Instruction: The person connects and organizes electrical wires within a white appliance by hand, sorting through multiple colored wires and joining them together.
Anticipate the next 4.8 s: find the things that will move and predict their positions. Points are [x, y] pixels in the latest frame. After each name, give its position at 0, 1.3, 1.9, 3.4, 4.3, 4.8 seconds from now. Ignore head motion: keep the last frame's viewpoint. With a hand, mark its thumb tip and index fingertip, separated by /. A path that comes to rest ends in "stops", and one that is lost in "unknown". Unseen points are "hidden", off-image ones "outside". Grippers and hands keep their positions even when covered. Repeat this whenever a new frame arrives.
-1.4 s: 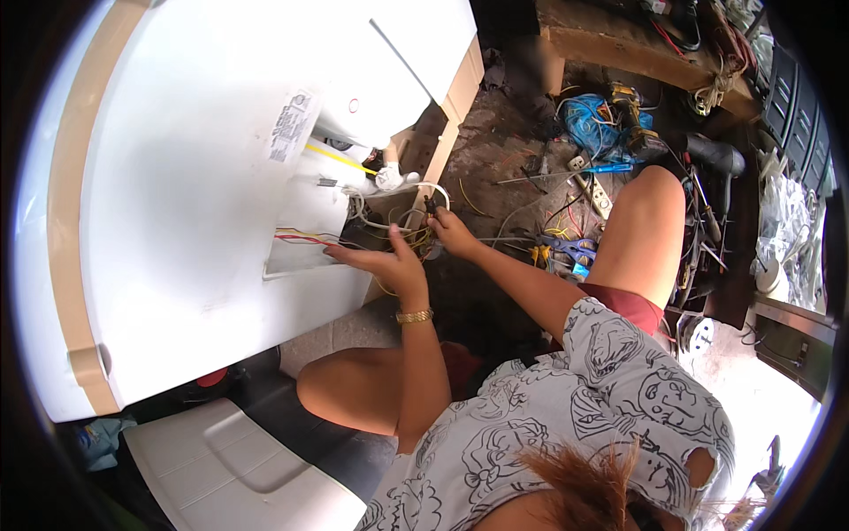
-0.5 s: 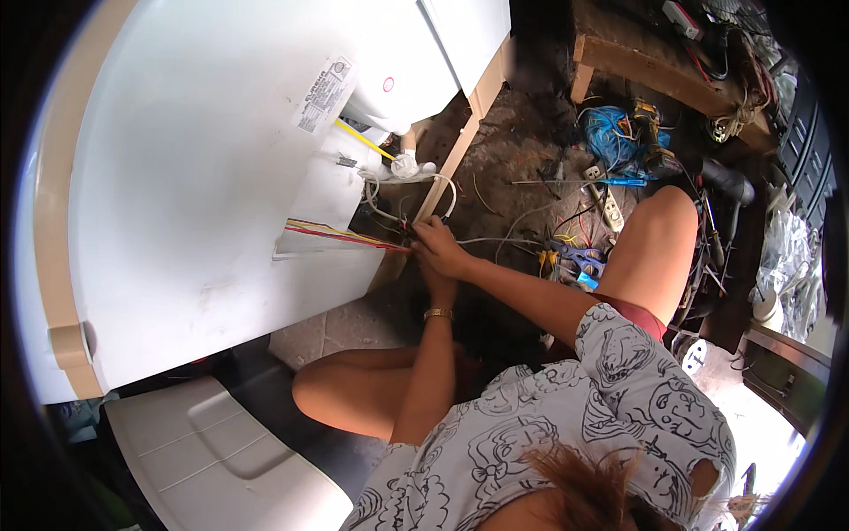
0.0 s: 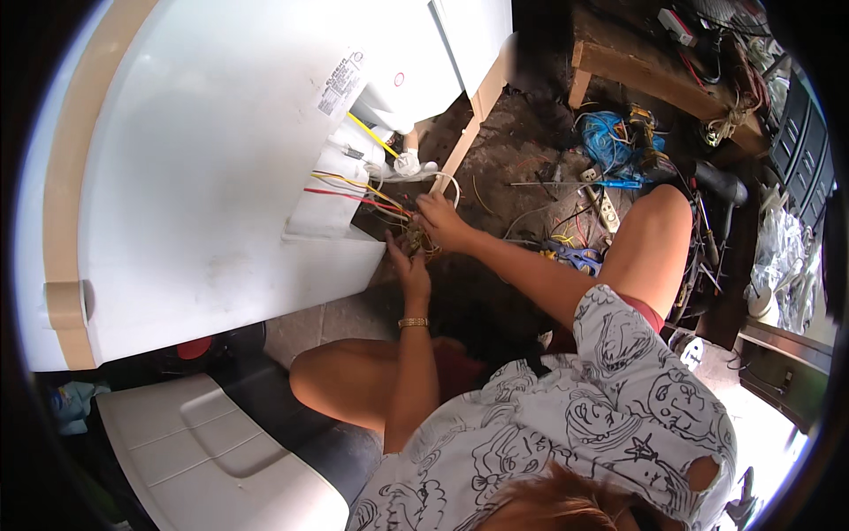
bundle of colored wires: [405, 223] [417, 226] [398, 212] [391, 195] [418, 210] [407, 212]
left hand: [422, 242]/[400, 227] [397, 202]/[403, 202] [418, 203]/[424, 208] [409, 176]/[410, 175] [397, 177]/[408, 177] [382, 182]/[394, 178]
right hand: [412, 224]/[413, 214] [435, 252]/[433, 252] [428, 242]/[436, 220] [398, 214]/[404, 193] [445, 220]/[436, 221] [403, 236]/[417, 226]

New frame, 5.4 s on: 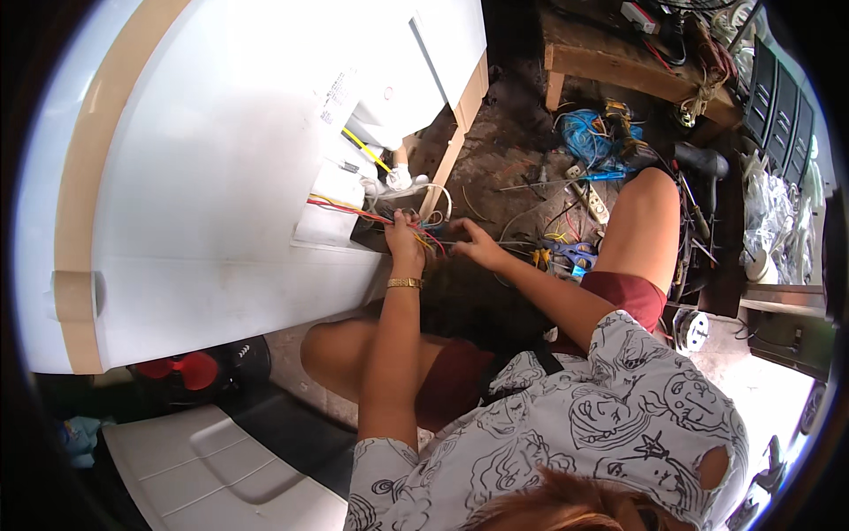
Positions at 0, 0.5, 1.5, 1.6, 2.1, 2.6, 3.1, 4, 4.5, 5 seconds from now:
grey cylindrical capacitor: hidden hidden [441, 252] [441, 252] [441, 252] [441, 252] [441, 252] [425, 246] [423, 269] [413, 244]
left hand: [399, 204]/[405, 207] [388, 212]/[395, 215] [423, 224]/[421, 222] [423, 225]/[421, 222] [419, 216]/[419, 203] [395, 266]/[402, 256] [423, 280]/[430, 279] [440, 249]/[433, 240] [411, 267]/[417, 257] [413, 237]/[410, 236]
right hand: [452, 251]/[455, 226] [437, 246]/[440, 229] [412, 222]/[403, 206] [412, 223]/[403, 208] [413, 218]/[409, 213] [445, 193]/[446, 187] [436, 190]/[438, 192] [445, 187]/[445, 189] [443, 191]/[443, 193] [442, 186]/[442, 184]

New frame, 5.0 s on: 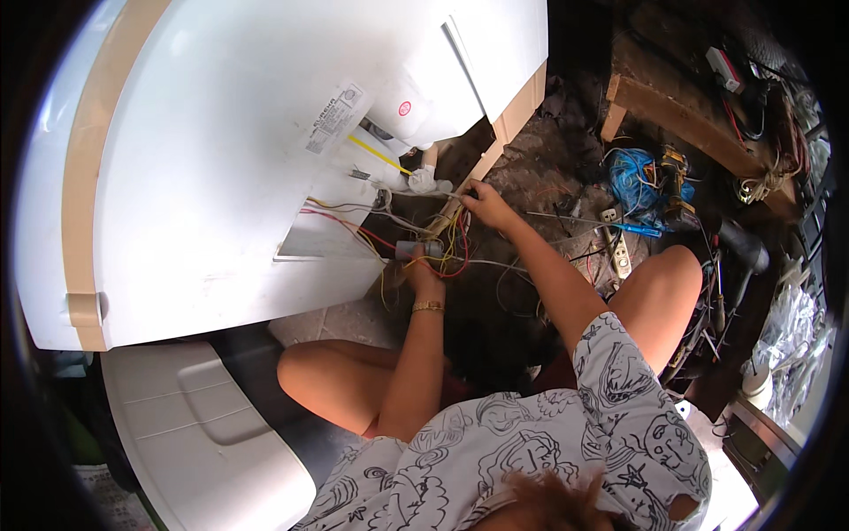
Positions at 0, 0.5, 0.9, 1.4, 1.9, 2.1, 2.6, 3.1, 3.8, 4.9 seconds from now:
bundle of colored wires: [440, 239] [416, 233] [426, 239] [426, 240] [430, 240] [416, 228] [403, 244] [412, 220] [421, 215] [393, 202]
grey cylindrical capacitor: [417, 251] [471, 263] [389, 219] [410, 261] [428, 200] [438, 199] [417, 217] [380, 224] [379, 224] hidden
left hand: [420, 242]/[417, 240] [456, 266]/[474, 235] [404, 226]/[390, 208] [433, 257]/[414, 251] [441, 219]/[434, 193] [438, 219]/[438, 197] [424, 228]/[412, 220] [399, 222]/[377, 214] [394, 227]/[381, 213] [396, 215]/[393, 211]
right hand: [459, 199]/[461, 195] [456, 207]/[459, 203] [454, 202]/[457, 195] [442, 208]/[445, 196] [461, 247]/[450, 234] [445, 253]/[418, 252] [425, 252]/[401, 261] [419, 211]/[406, 200] [420, 198]/[408, 170] [405, 203]/[404, 197]

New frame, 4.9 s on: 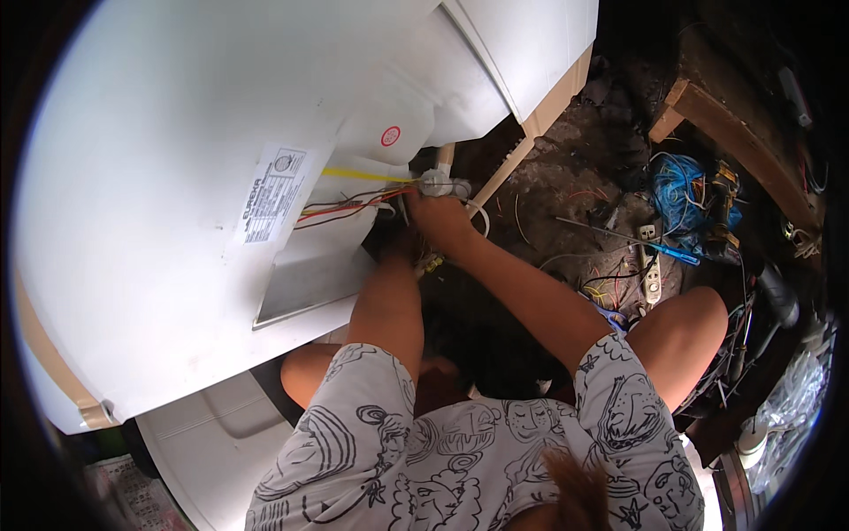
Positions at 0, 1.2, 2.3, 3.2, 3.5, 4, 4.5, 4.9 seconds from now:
bundle of colored wires: [405, 206] [406, 212] [398, 215] [406, 223] [439, 246] [427, 266] [409, 258] [411, 264]
grey cylindrical capacitor: hidden hidden hidden hidden [407, 256] [446, 281] hidden hidden
left hand: [413, 208]/[410, 202] [402, 213]/[399, 207] [409, 213]/[404, 208] [411, 214]/[404, 210] [428, 248]/[399, 249] [430, 285]/[445, 280] [460, 278]/[437, 259] [448, 281]/[445, 271]
right hand: [419, 208]/[418, 200] [425, 207]/[423, 199] [424, 225]/[418, 212] [433, 250]/[424, 231] [472, 261]/[471, 249] [453, 251]/[454, 243] [437, 274]/[440, 263] [435, 300]/[437, 290]

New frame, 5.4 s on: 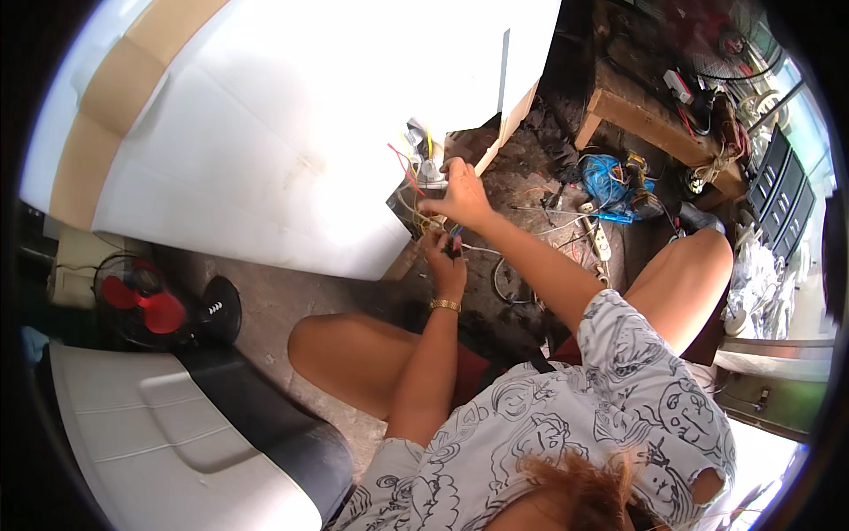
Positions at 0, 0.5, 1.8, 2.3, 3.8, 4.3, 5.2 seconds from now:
bundle of colored wires: [427, 219] [442, 213] [425, 222] [449, 215] [467, 201] [468, 194] [457, 199]
left hand: [455, 240]/[450, 242] [465, 264]/[464, 258] [433, 258]/[433, 262] [421, 259]/[414, 258] [430, 234]/[438, 231] [459, 236]/[460, 240] [426, 217]/[441, 208]
right hand: [423, 204]/[449, 168] [443, 172]/[443, 170] [437, 243]/[423, 206] [462, 188]/[462, 186] [499, 207]/[507, 219] [479, 172]/[481, 197] [478, 202]/[472, 207]

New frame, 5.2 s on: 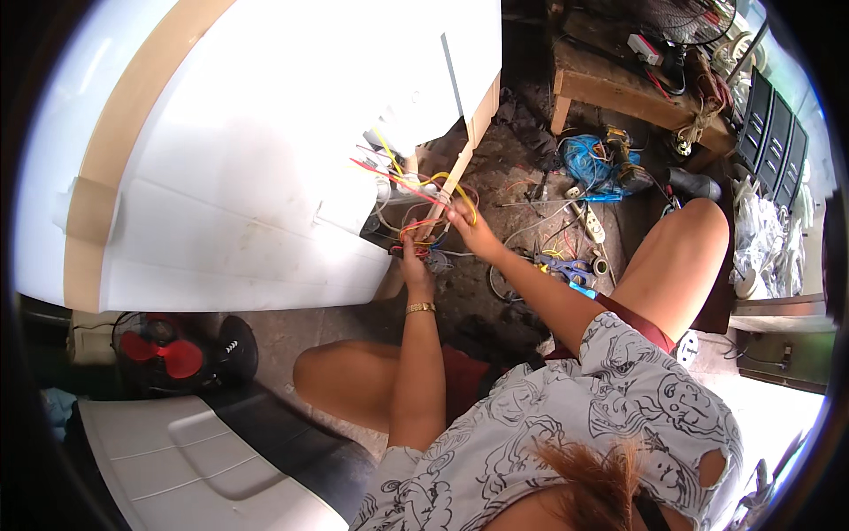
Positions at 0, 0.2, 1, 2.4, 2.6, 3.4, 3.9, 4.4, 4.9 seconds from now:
bundle of colored wires: [430, 212] [424, 227] [417, 236] [416, 238] [414, 239] [407, 244] [419, 234] [415, 231] [409, 240]
left hand: [404, 234]/[418, 223] [405, 237]/[418, 229] [404, 245]/[417, 240] [435, 250]/[435, 245] [434, 244]/[438, 239] [418, 242]/[421, 237] [448, 247]/[436, 238] [438, 242]/[436, 252] [418, 252]/[420, 256]
right hand: [449, 212]/[445, 217] [461, 229]/[452, 239] [459, 249]/[453, 240] [449, 260]/[454, 261] [443, 259]/[448, 262] [437, 260]/[442, 258] [441, 249]/[456, 256] [421, 195]/[424, 210] [437, 178]/[417, 190]

